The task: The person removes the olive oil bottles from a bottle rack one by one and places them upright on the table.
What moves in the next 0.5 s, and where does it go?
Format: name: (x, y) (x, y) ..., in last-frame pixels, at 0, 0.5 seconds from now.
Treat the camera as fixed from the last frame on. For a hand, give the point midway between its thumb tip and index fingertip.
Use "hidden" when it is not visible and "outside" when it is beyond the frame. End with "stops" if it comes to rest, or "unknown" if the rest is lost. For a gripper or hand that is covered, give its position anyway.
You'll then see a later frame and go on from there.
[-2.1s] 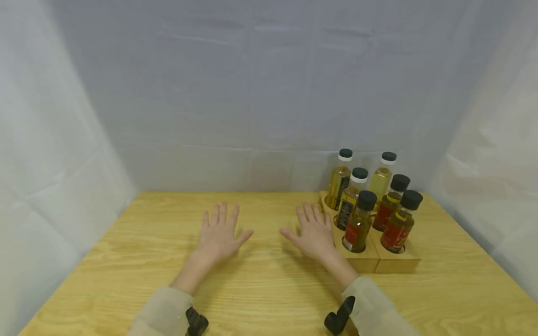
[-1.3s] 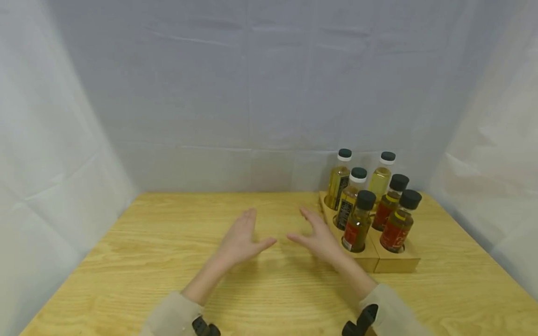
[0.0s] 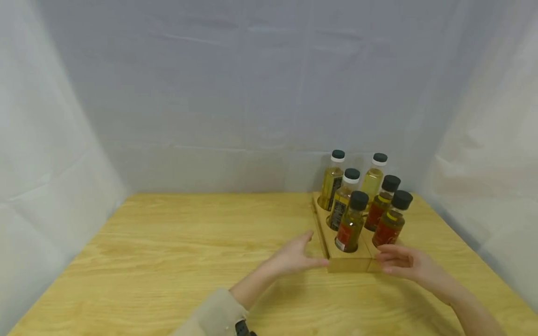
left hand: (313, 242) (324, 237)
right hand: (372, 252) (397, 243)

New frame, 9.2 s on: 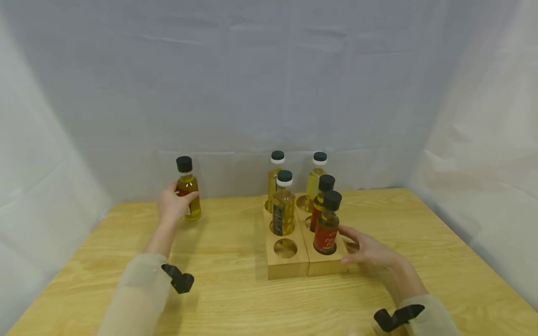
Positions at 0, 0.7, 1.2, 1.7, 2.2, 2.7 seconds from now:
left hand: (185, 187) (182, 193) (175, 192) (196, 189) (231, 192) (262, 200)

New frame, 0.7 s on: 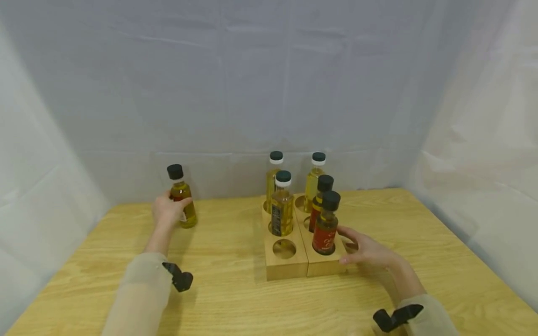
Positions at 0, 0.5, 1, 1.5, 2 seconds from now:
left hand: (180, 193) (173, 192) (194, 190) (230, 192) (260, 201)

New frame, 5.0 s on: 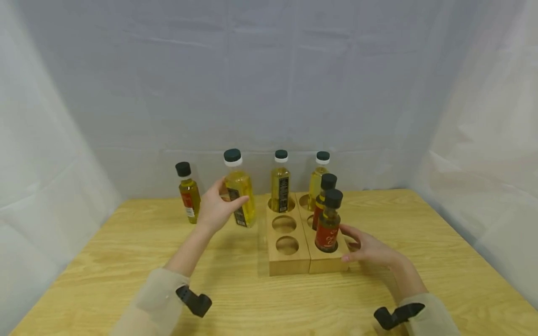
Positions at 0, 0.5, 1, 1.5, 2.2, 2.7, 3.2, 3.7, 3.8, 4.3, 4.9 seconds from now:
black-label oil bottle with green cap: (240, 190) (214, 192) (192, 196) (180, 201) (180, 206) stops
left hand: (231, 185) (211, 189) (188, 193) (174, 196) (175, 201) (177, 202) (170, 197) (176, 196) (182, 195) (205, 188) (239, 176)

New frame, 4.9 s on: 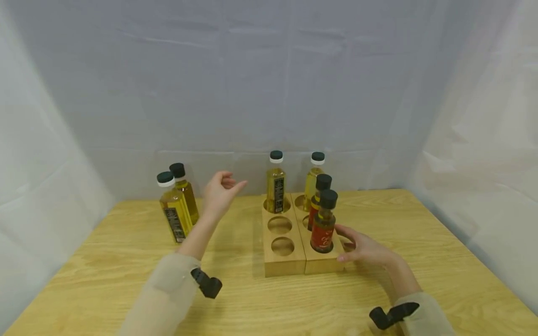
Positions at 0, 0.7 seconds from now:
left hand: (234, 177) (256, 175)

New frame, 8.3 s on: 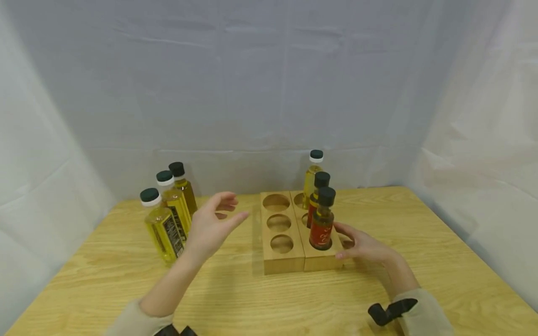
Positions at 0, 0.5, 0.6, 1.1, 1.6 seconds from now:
left hand: (238, 203) (281, 208) (287, 208) (307, 210) (316, 219)

